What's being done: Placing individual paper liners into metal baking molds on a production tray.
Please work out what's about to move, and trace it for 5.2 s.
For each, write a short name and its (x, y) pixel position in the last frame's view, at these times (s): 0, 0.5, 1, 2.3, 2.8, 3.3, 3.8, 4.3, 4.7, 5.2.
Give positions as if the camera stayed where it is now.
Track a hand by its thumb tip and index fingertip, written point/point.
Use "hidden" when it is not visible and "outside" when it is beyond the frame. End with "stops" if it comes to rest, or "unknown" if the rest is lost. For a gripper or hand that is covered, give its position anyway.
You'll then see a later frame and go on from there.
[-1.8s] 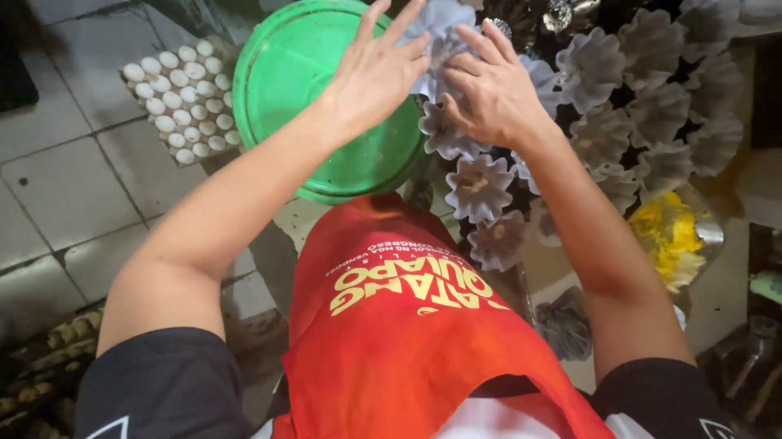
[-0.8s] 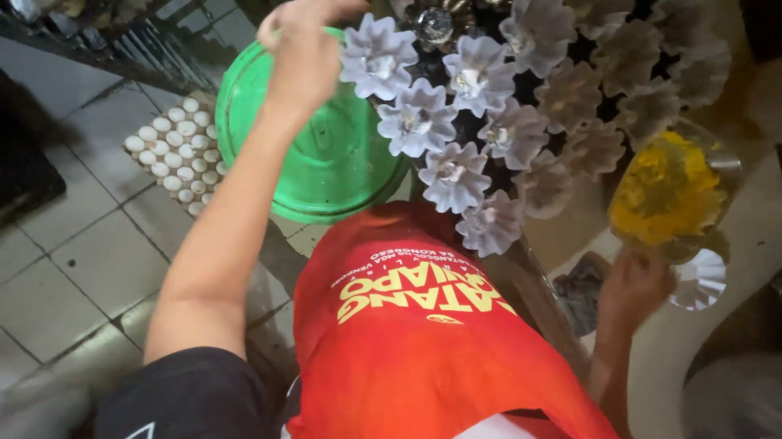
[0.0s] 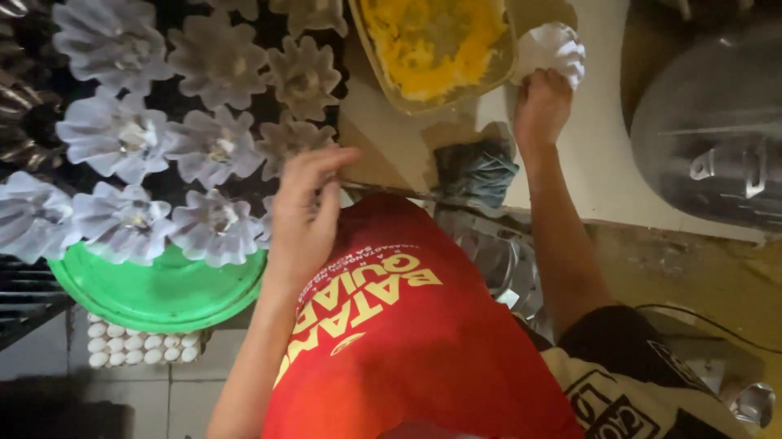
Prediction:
white fluted paper liner: (550, 55) (550, 60) (399, 92) (43, 144) (62, 118) (56, 127) (50, 135) (44, 144) stops
white fluted paper liner: hidden hidden hidden hidden hidden hidden hidden (549, 65) (478, 42) (401, 71)
left hand: (325, 180)/(348, 155) (408, 166)/(405, 125) (417, 151)/(394, 110) outside (26, 183)/(40, 187) (30, 238)/(29, 243) (316, 269)/(333, 239) (409, 224)/(428, 197) (425, 154)/(394, 111) (400, 156)/(393, 104)
right hand: (531, 83)/(530, 85) (552, 78)/(547, 76) (408, 75)/(397, 68) (39, 157)/outside (26, 194)/(27, 157) (179, 122)/(183, 115) (480, 174)/(476, 165) (534, 98)/(536, 96) (477, 61)/(477, 66) (415, 84)/(406, 78)

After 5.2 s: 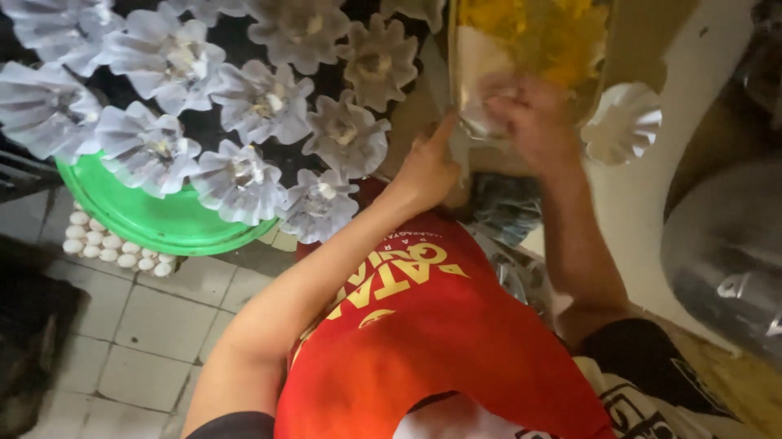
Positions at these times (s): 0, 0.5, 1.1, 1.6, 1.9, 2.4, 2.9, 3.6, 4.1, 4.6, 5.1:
white fluted paper liner: (480, 79) outside outside outside outside outside stops
white fluted paper liner: hidden hidden hidden hidden hidden hidden (639, 128) (480, 79) outside outside outside
left hand: (445, 168)/(457, 109) outside outside outside outside (377, 125)/(426, 90) (461, 185)/(454, 118) (438, 177)/(452, 122) outside outside outside
right hand: (490, 99)/(482, 88) outside outside outside (568, 65)/(571, 45) (570, 150)/(601, 134) (627, 140)/(641, 149) (485, 84)/(480, 68) outside outside outside

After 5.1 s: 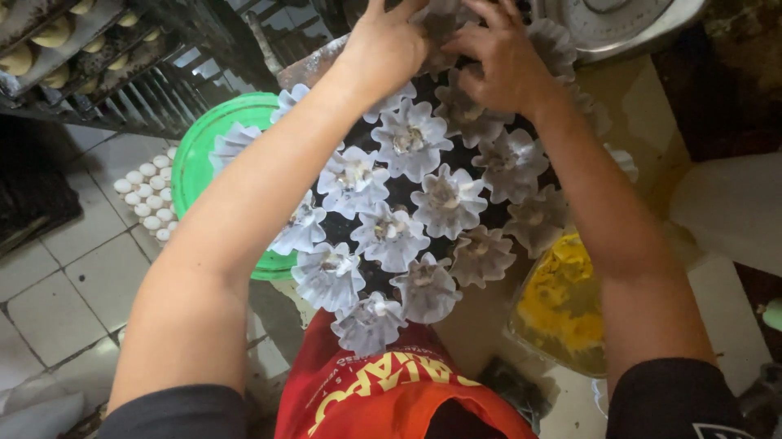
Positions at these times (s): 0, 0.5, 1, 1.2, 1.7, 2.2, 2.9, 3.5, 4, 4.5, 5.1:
white fluted paper liner: (445, 24) (434, 24) (442, 18) (442, 21) (447, 42) hidden hidden hidden hidden hidden hidden
white fluted paper liner: hidden hidden hidden hidden hidden hidden (663, 413) (553, 336) (585, 298) (508, 17) outside
left hand: (404, 51)/(417, 47) (388, 21)/(437, 5) (412, 43)/(424, 46) (399, 52)/(407, 57) (404, 49)/(415, 49) (451, 63)/(470, 46) (508, 400)/(549, 371) (505, 379)/(522, 334) (477, 348)/(511, 317) (444, 35)/outside (465, 16)/(469, 23)
right hand: (465, 69)/(446, 54) (455, 35)/(459, 29) (442, 66)/(437, 60) (444, 63)/(438, 55) (559, 347)/(556, 322) (546, 408)/(572, 397) (626, 409)/(624, 401) (547, 316)/(548, 301) (589, 280)/(594, 263) (526, 6)/(520, 7) (513, 40)/(516, 18)

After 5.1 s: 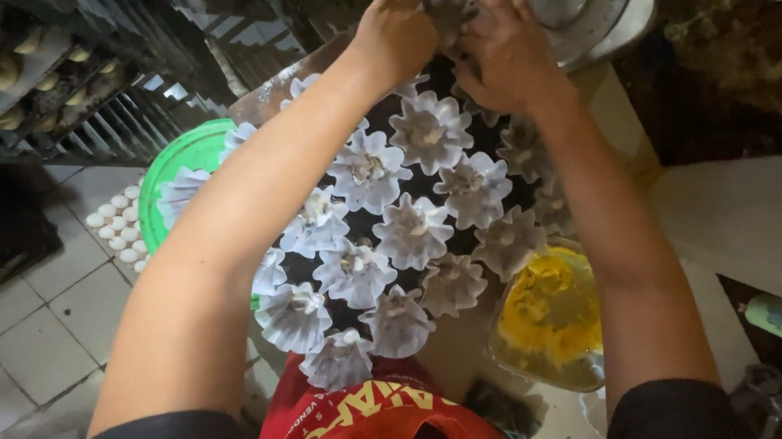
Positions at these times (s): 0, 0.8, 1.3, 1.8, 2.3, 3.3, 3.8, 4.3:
white fluted paper liner: (181, 195) (181, 195) (181, 195) (181, 195) (181, 195) (181, 195) (208, 181) (221, 239)
white fluted paper liner: (240, 138) (240, 138) (240, 138) (240, 138) (240, 138) (244, 164) (247, 180) (236, 219)
white fluted paper liner: (302, 90) (302, 90) (302, 90) (302, 90) (302, 90) hidden hidden (339, 120)
white fluted paper liner: hidden hidden hidden (287, 153) (287, 153) hidden hidden (304, 145)
white fluted paper liner: (450, 18) hidden hidden (315, 139) (315, 139) hidden hidden (322, 131)
baking tray of fluted metal molds: (397, 183) (397, 183) (397, 183) (397, 183) (397, 183) (356, 242) (381, 223) (385, 238)
right hand: (459, 70)/(460, 46) (467, 401)/(458, 407) (324, 425)/(333, 414) (336, 403)/(335, 376) (283, 436)/(302, 413) (348, 400)/(365, 383) (332, 426)/(343, 429) outside/(367, 435)

